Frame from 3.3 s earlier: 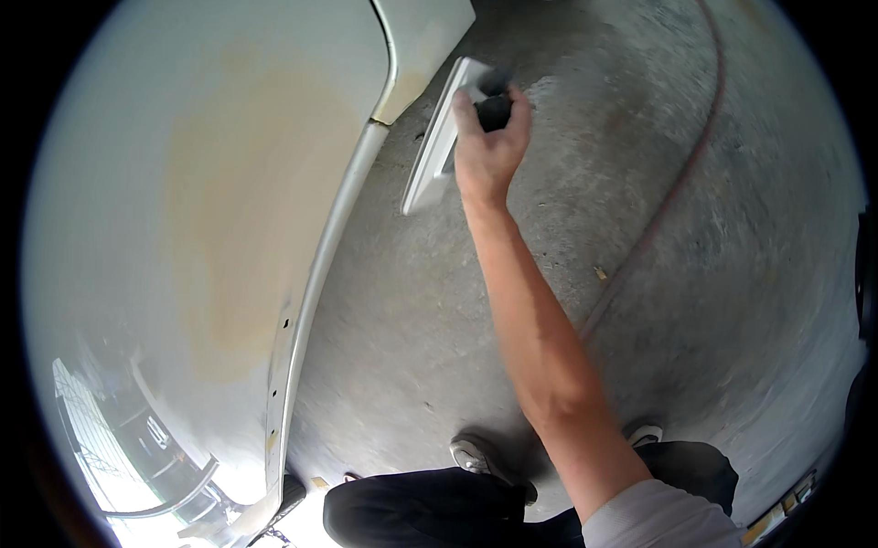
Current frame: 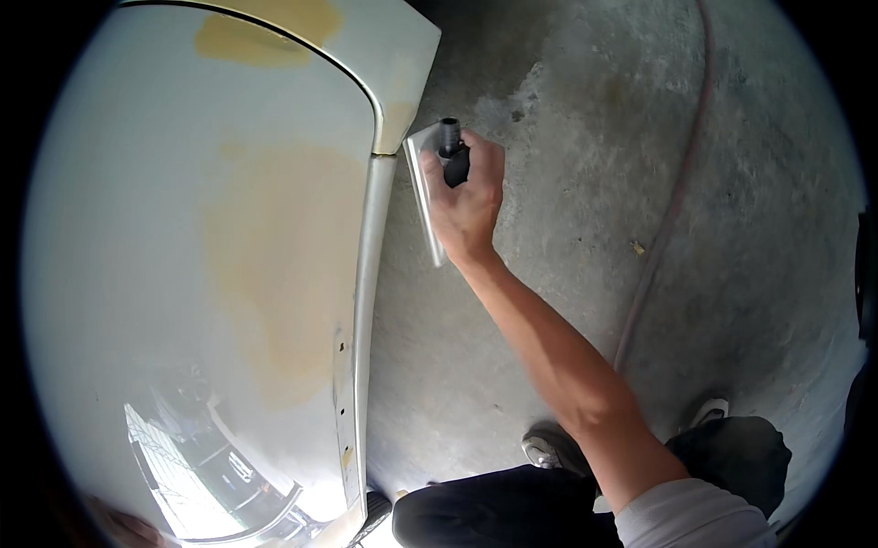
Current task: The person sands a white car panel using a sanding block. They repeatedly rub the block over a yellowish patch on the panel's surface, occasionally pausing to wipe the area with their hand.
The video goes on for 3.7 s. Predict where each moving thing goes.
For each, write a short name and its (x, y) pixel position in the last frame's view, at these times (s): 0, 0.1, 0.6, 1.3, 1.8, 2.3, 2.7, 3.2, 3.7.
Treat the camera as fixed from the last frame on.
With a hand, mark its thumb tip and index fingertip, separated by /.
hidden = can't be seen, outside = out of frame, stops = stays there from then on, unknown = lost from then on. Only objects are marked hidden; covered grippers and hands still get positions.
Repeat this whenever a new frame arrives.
white sanding block with black handle: (436, 185) (432, 200) (490, 246) (506, 298) (569, 277) (488, 202) (403, 198) (411, 190) (425, 164)
right hand: (425, 159)/(455, 136) (438, 147)/(464, 142) (500, 193)/(477, 197) (488, 267)/(468, 282) (577, 255)/(566, 256) (488, 182)/(499, 156) (400, 191)/(408, 157) (408, 183)/(414, 152) (415, 160)/(427, 126)

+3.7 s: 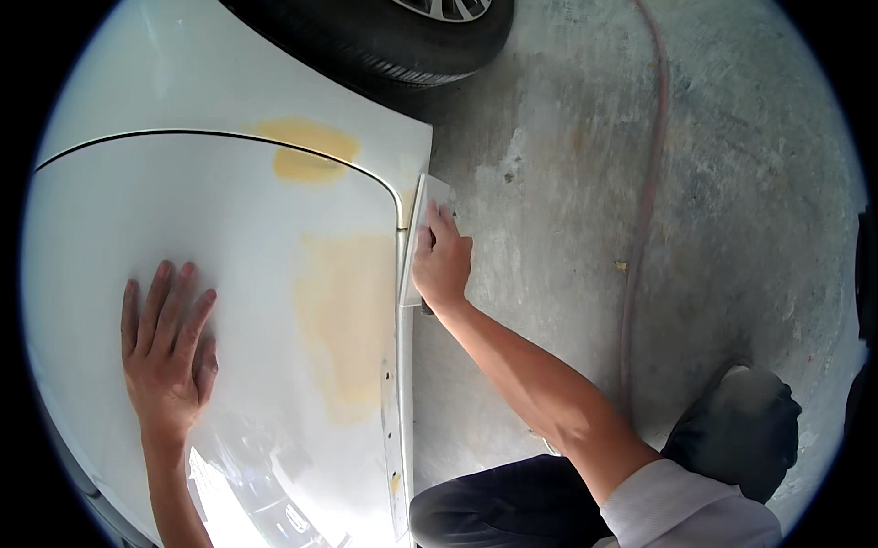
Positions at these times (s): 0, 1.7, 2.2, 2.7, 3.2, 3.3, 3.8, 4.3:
white sanding block with black handle: (429, 241) (427, 245) (428, 250) (417, 273) (417, 275) (422, 265) (417, 276) (423, 250)
right hand: (421, 240)/(426, 211) (421, 240)/(427, 214) (420, 249)/(427, 222) (414, 258)/(419, 231) (416, 253)/(421, 227) (417, 253)/(421, 226) (416, 257)/(420, 230) (417, 244)/(422, 215)

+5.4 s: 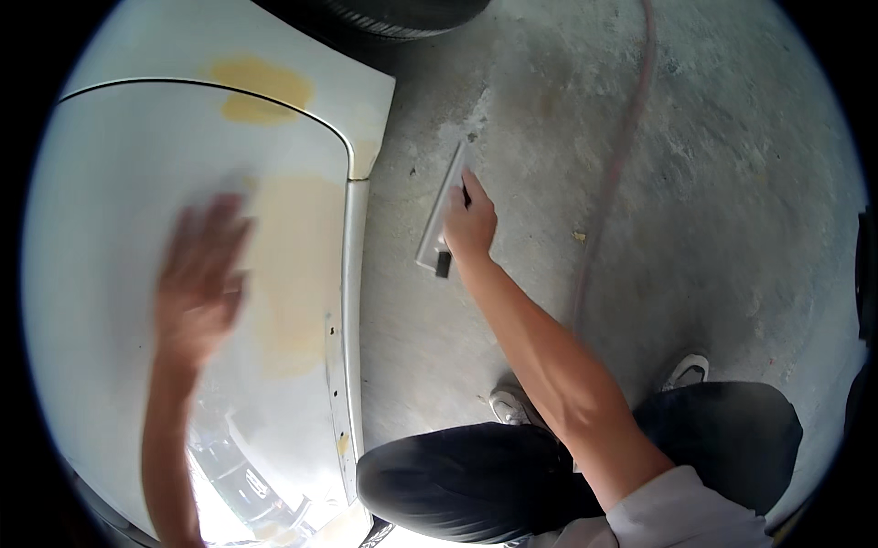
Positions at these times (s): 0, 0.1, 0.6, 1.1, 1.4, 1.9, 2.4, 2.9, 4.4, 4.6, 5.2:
white sanding block with black handle: (449, 212) (446, 224) (429, 235) (376, 190) (372, 193) (370, 213) (370, 219) (365, 223) (355, 228) (370, 187) (366, 215)
left hand: (228, 265)/(241, 215) (312, 246)/(320, 191) (363, 235)/(355, 185) (127, 406)/(102, 357) (124, 395)/(100, 350) stops
right hand: (452, 187)/(460, 168) (458, 200)/(466, 182) (437, 213)/(444, 192) (370, 189)/(378, 162) (370, 192)/(377, 165) (365, 199)/(372, 174) (364, 202)/(370, 176) (362, 202)/(368, 175) (356, 207)/(359, 182) (362, 189)/(368, 162) (362, 197)/(366, 171)

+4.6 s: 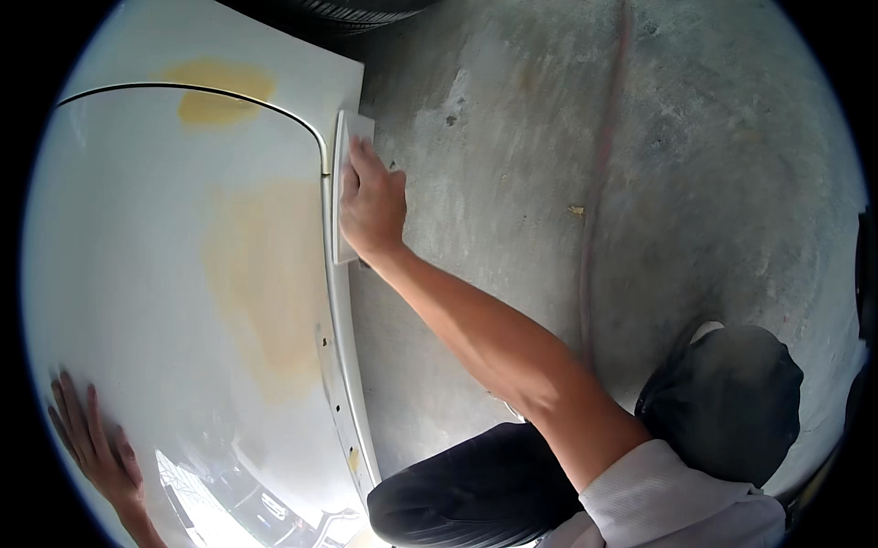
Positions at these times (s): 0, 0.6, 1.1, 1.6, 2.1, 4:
white sanding block with black handle: (353, 186) (351, 216) (395, 180) (359, 190) (361, 194) (382, 191)
right hand: (345, 189)/(348, 161) (345, 198)/(347, 170) (385, 174)/(390, 155) (353, 189)/(354, 161) (361, 212)/(346, 179) (388, 193)/(378, 155)

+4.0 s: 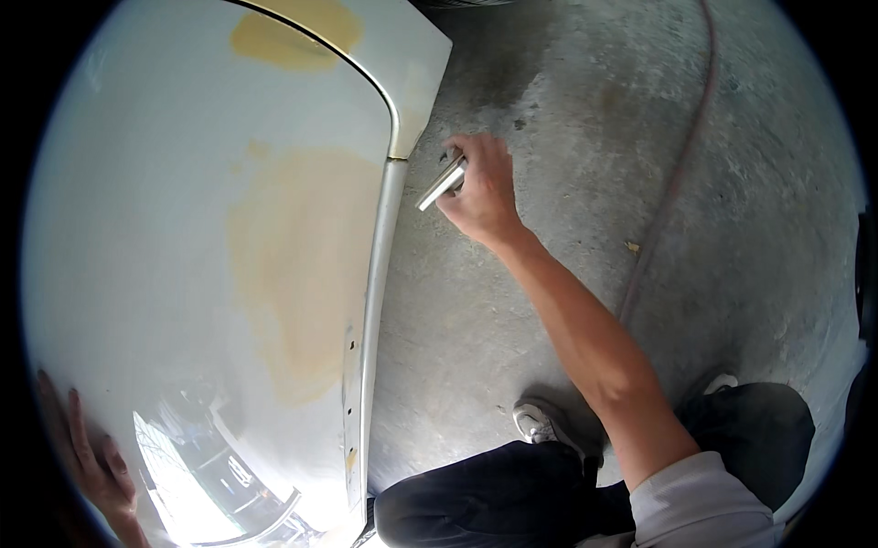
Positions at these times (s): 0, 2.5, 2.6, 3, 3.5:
white sanding block with black handle: (444, 179) (474, 158) (495, 186) (467, 230) (424, 235)
right hand: (449, 183)/(449, 139) (454, 162)/(480, 142) (500, 124)/(493, 133) (526, 119)/(454, 145) (421, 217)/(435, 183)

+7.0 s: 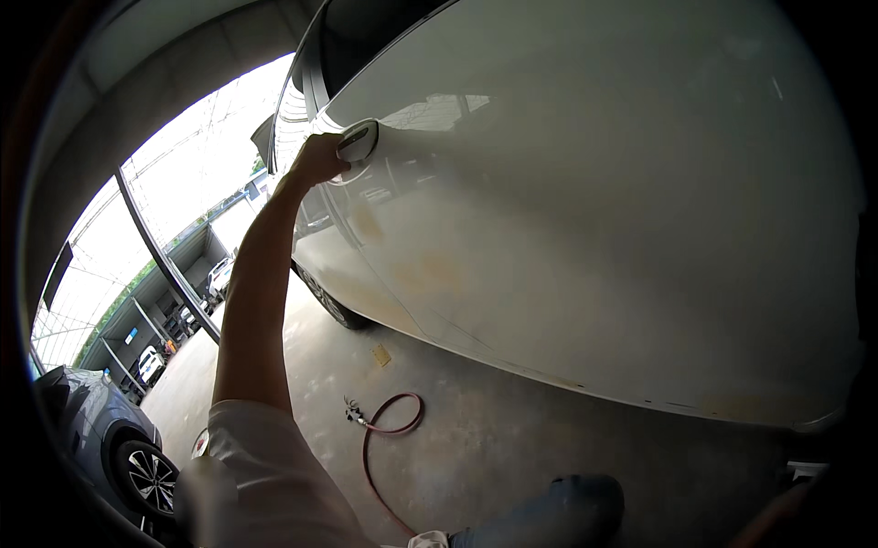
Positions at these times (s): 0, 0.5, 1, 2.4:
white sanding block with black handle: hidden (794, 484) (816, 442) (819, 435)

